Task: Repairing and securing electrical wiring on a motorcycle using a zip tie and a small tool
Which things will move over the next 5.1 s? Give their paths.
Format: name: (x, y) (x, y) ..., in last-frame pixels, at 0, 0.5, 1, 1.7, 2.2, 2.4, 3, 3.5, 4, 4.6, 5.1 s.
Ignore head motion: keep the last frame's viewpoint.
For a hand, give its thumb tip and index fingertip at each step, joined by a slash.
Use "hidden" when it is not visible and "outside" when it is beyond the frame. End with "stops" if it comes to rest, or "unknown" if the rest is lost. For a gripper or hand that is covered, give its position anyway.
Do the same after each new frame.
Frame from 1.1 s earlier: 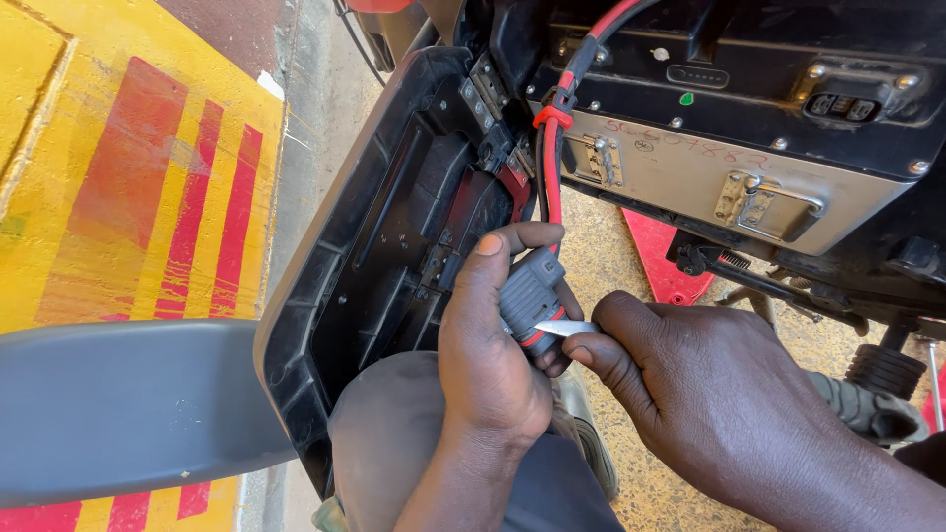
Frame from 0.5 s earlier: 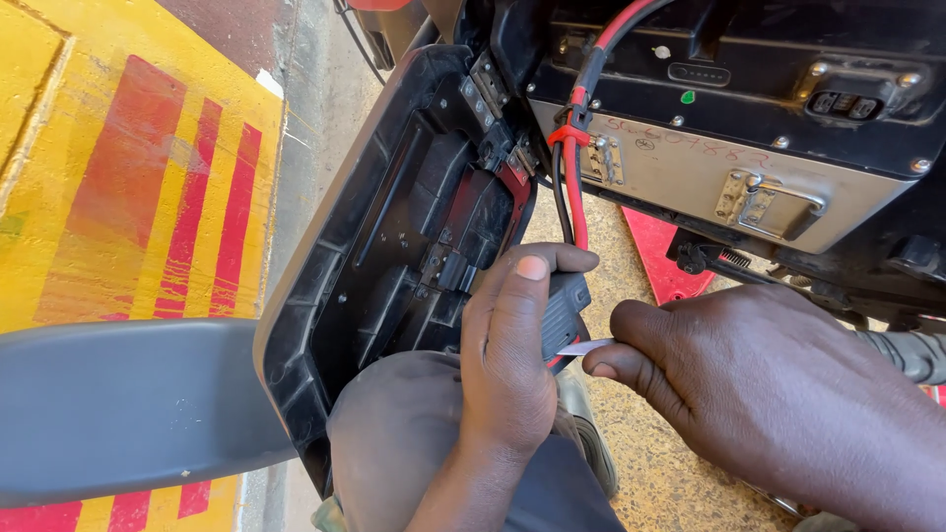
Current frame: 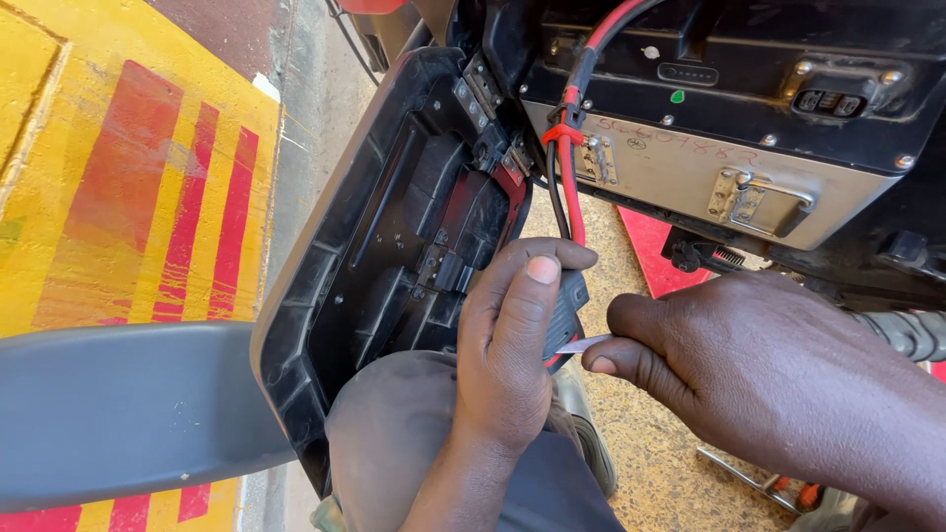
grey cable connector with red seal: (563, 313) (564, 312) (537, 309) (494, 289) (531, 302) (533, 304) (561, 320) (546, 309) (547, 291) (580, 299) (583, 311)
small knife with silver blade: (590, 344) (587, 346) (579, 337) (575, 316) (573, 322) (572, 326) (580, 352) (593, 351) (664, 274) (673, 264) (664, 279)
left hand: (537, 263)/(586, 264) (540, 275)/(587, 266) (501, 254)/(561, 246) (446, 230)/(519, 222) (493, 240)/(552, 233) (495, 242)/(557, 237) (535, 264)/(589, 281) (586, 281)/(600, 293) (504, 241)/(540, 219) (554, 257)/(562, 248) (562, 286)/(591, 256)
right hand: (591, 358)/(659, 363) (584, 364)/(660, 362) (582, 354)/(650, 357) (581, 335)/(635, 353) (575, 342)/(632, 354) (576, 345)/(629, 355) (578, 368)/(657, 373) (594, 368)/(682, 375) (587, 308)/(597, 319) (614, 297)/(608, 305) (613, 326)/(601, 306)

